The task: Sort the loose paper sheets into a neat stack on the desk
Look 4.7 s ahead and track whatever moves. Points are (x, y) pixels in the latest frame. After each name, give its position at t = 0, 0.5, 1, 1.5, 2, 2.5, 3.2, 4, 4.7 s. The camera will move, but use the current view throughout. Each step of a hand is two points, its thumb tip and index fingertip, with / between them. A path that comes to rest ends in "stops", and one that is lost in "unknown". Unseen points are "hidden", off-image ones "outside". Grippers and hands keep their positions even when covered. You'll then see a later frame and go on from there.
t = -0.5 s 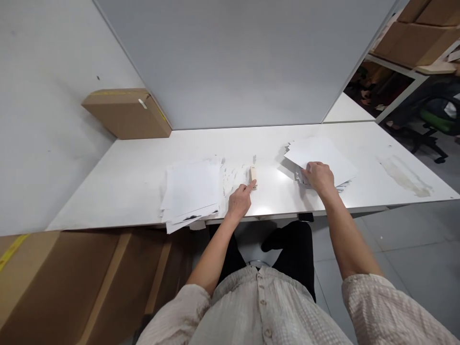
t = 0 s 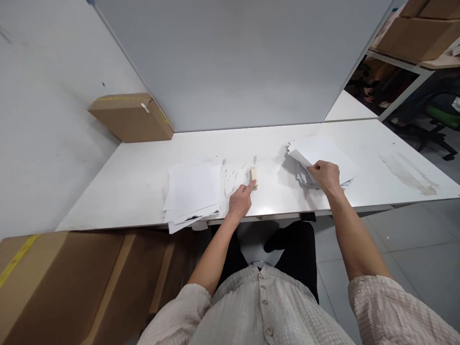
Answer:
white paper set with QR code: (321, 157) (282, 179) (260, 199) (260, 194) (264, 194) (262, 196) (263, 190) (272, 210) (278, 209)
left hand: (246, 193)/(253, 181) (255, 197)/(250, 178) (246, 193)/(247, 186) (246, 192)/(249, 188) (244, 189)/(249, 189) (241, 188)/(248, 183) (246, 187)/(249, 179) (252, 199)/(254, 200) (246, 190)/(255, 181)
right hand: (310, 168)/(311, 173) (299, 185)/(296, 188) (304, 168)/(304, 168) (326, 159)/(322, 161) (281, 183)/(284, 189) (274, 187)/(280, 192) (278, 183)/(277, 177) (283, 209)/(281, 206) (287, 211)/(286, 210)

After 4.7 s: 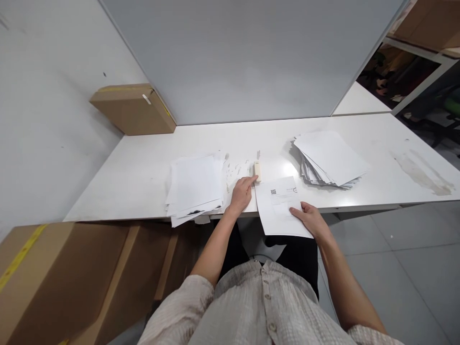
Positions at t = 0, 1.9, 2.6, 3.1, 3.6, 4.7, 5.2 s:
white paper set with QR code: (281, 206) (199, 184) stops
white paper set: (331, 156) (331, 156) (331, 156) (325, 143) (269, 193) (280, 187) (262, 193)
right hand: (291, 209)/(290, 207) (237, 173)/(240, 170) (317, 162)/(315, 166) (340, 153)/(335, 153) (302, 181)/(298, 187) (326, 171)/(320, 174) (283, 185)/(282, 184)

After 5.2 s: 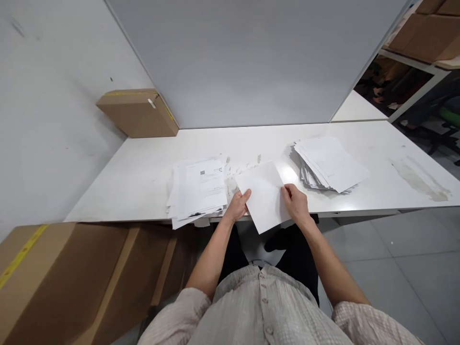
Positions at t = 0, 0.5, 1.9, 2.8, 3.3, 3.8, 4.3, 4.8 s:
white paper set: (263, 196) (271, 181) (283, 212) (281, 210) (249, 198) (199, 184) stops
white paper set: (333, 162) (333, 162) (333, 162) (333, 162) (333, 162) (333, 162) (327, 159) (281, 175)
left hand: (252, 190)/(257, 189) (252, 184)/(255, 178) (250, 187)/(259, 178) (249, 190)/(260, 181) unknown
right hand: (283, 188)/(283, 187) (289, 183)/(287, 178) (292, 210)/(291, 212) (290, 207)/(288, 208) (261, 191)/(260, 192) (235, 173)/(239, 177) (316, 169)/(317, 172) (303, 178)/(298, 176)

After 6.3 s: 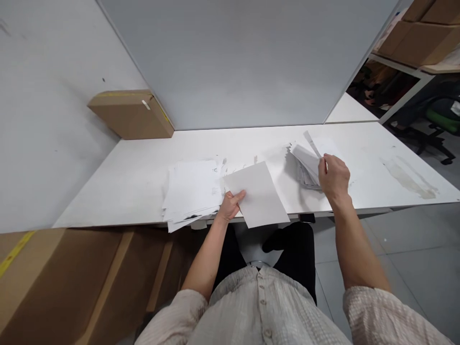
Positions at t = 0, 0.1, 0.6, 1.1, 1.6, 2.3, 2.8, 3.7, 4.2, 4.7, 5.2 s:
white paper set: (257, 194) (257, 194) (263, 195) (268, 188) (266, 186) (273, 208) (283, 211) (285, 208) (212, 186) (194, 186) (194, 186)
left hand: (245, 191)/(246, 184) (245, 191)/(247, 185) (249, 192)/(250, 184) (249, 189)/(234, 171) (244, 185)/(247, 189) (250, 195)/(252, 198) (247, 188)/(254, 180) (245, 192)/(257, 182) unknown
right hand: (322, 160)/(316, 159) (315, 168)/(308, 166) (290, 200)/(287, 205) (287, 188)/(287, 188) (282, 189)/(280, 187) (287, 204)/(288, 206) (294, 211)/(295, 213) (296, 208)/(298, 210) (229, 181)/(233, 186) (239, 177)/(238, 175) (310, 168)/(311, 169)

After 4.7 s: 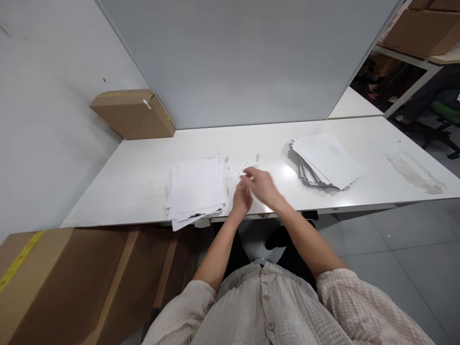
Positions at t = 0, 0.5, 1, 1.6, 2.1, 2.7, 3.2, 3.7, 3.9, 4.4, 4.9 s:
white paper set: (329, 159) (329, 159) (326, 156) (318, 145) (260, 193) (256, 190) (258, 191) (267, 195) (261, 192) (266, 180) (267, 185)
left hand: (249, 186)/(252, 175) (247, 186)/(250, 173) (248, 186)/(249, 173) (250, 184)/(245, 173) (243, 190)/(243, 186) (239, 187)/(239, 183) (243, 188)/(243, 183) (244, 187)/(247, 183) (240, 184)/(247, 182) (248, 186)/(248, 178) (250, 187)/(251, 181)
right hand: (242, 175)/(241, 173) (314, 165)/(314, 166) (319, 165)/(317, 168) (316, 165)/(313, 165) (304, 165)/(307, 160) (322, 161)/(319, 164) (330, 159)/(326, 161) (286, 175)/(288, 181) (279, 182)/(281, 187) (285, 181)/(284, 176) (282, 184)/(281, 180)

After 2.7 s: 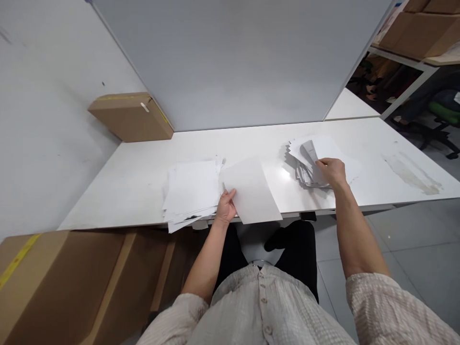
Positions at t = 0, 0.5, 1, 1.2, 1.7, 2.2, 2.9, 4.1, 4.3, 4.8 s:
white paper set: (252, 192) (253, 192) (263, 196) (257, 194) (260, 181) (260, 186) (274, 186) (272, 190) (274, 207) (282, 210)
left hand: (235, 189)/(235, 185) (239, 190)/(239, 185) (239, 189)/(243, 185) (236, 186)/(244, 184) (243, 188)/(243, 179) (245, 189)/(247, 183) (238, 192)/(231, 180) (242, 189)/(245, 187) (250, 195)/(255, 194) (246, 189)/(253, 180)
right hand: (318, 163)/(315, 165) (325, 160)/(322, 162) (282, 177)/(284, 183) (275, 183)/(277, 189) (280, 183)/(279, 178) (277, 186)/(277, 182) (299, 189)/(297, 189) (305, 193)/(312, 174) (296, 208)/(294, 202) (296, 211)/(299, 214)

